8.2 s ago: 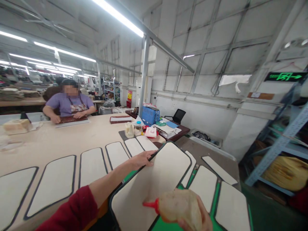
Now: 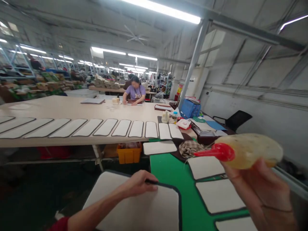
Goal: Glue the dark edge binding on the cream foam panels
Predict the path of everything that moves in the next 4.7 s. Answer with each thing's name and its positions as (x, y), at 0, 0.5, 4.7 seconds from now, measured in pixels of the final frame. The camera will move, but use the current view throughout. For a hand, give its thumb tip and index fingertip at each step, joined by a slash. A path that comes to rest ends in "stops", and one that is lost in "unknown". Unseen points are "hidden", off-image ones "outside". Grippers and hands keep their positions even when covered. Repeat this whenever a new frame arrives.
glue squeeze bottle with red nozzle: (244, 151) (203, 158) hidden
cream foam panel with dark binding: (135, 207) (105, 206) (84, 170)
left hand: (162, 195)/(157, 197) (133, 183)/(136, 184) (109, 148)/(112, 152)
right hand: (241, 157)/(245, 144) (208, 158)/(206, 143) unknown

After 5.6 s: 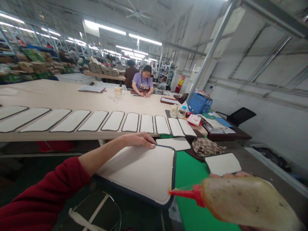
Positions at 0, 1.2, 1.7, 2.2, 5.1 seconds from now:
glue squeeze bottle with red nozzle: hidden (229, 195) (254, 186) (285, 175) hidden
cream foam panel with dark binding: (136, 171) (132, 170) (137, 161) (157, 161) (160, 136)
left hand: (159, 149)/(157, 153) (154, 142)/(153, 144) (155, 134)/(153, 138) (180, 145)/(175, 147) (176, 122)/(174, 125)

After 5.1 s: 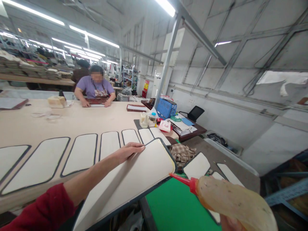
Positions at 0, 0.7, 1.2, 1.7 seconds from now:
glue squeeze bottle with red nozzle: hidden hidden (204, 176) (207, 183)
cream foam panel with dark binding: (126, 183) (128, 181) (131, 170) (145, 182)
left hand: (148, 150)/(146, 153) (144, 145)/(143, 148) (135, 135)/(130, 140) (133, 146)/(130, 150)

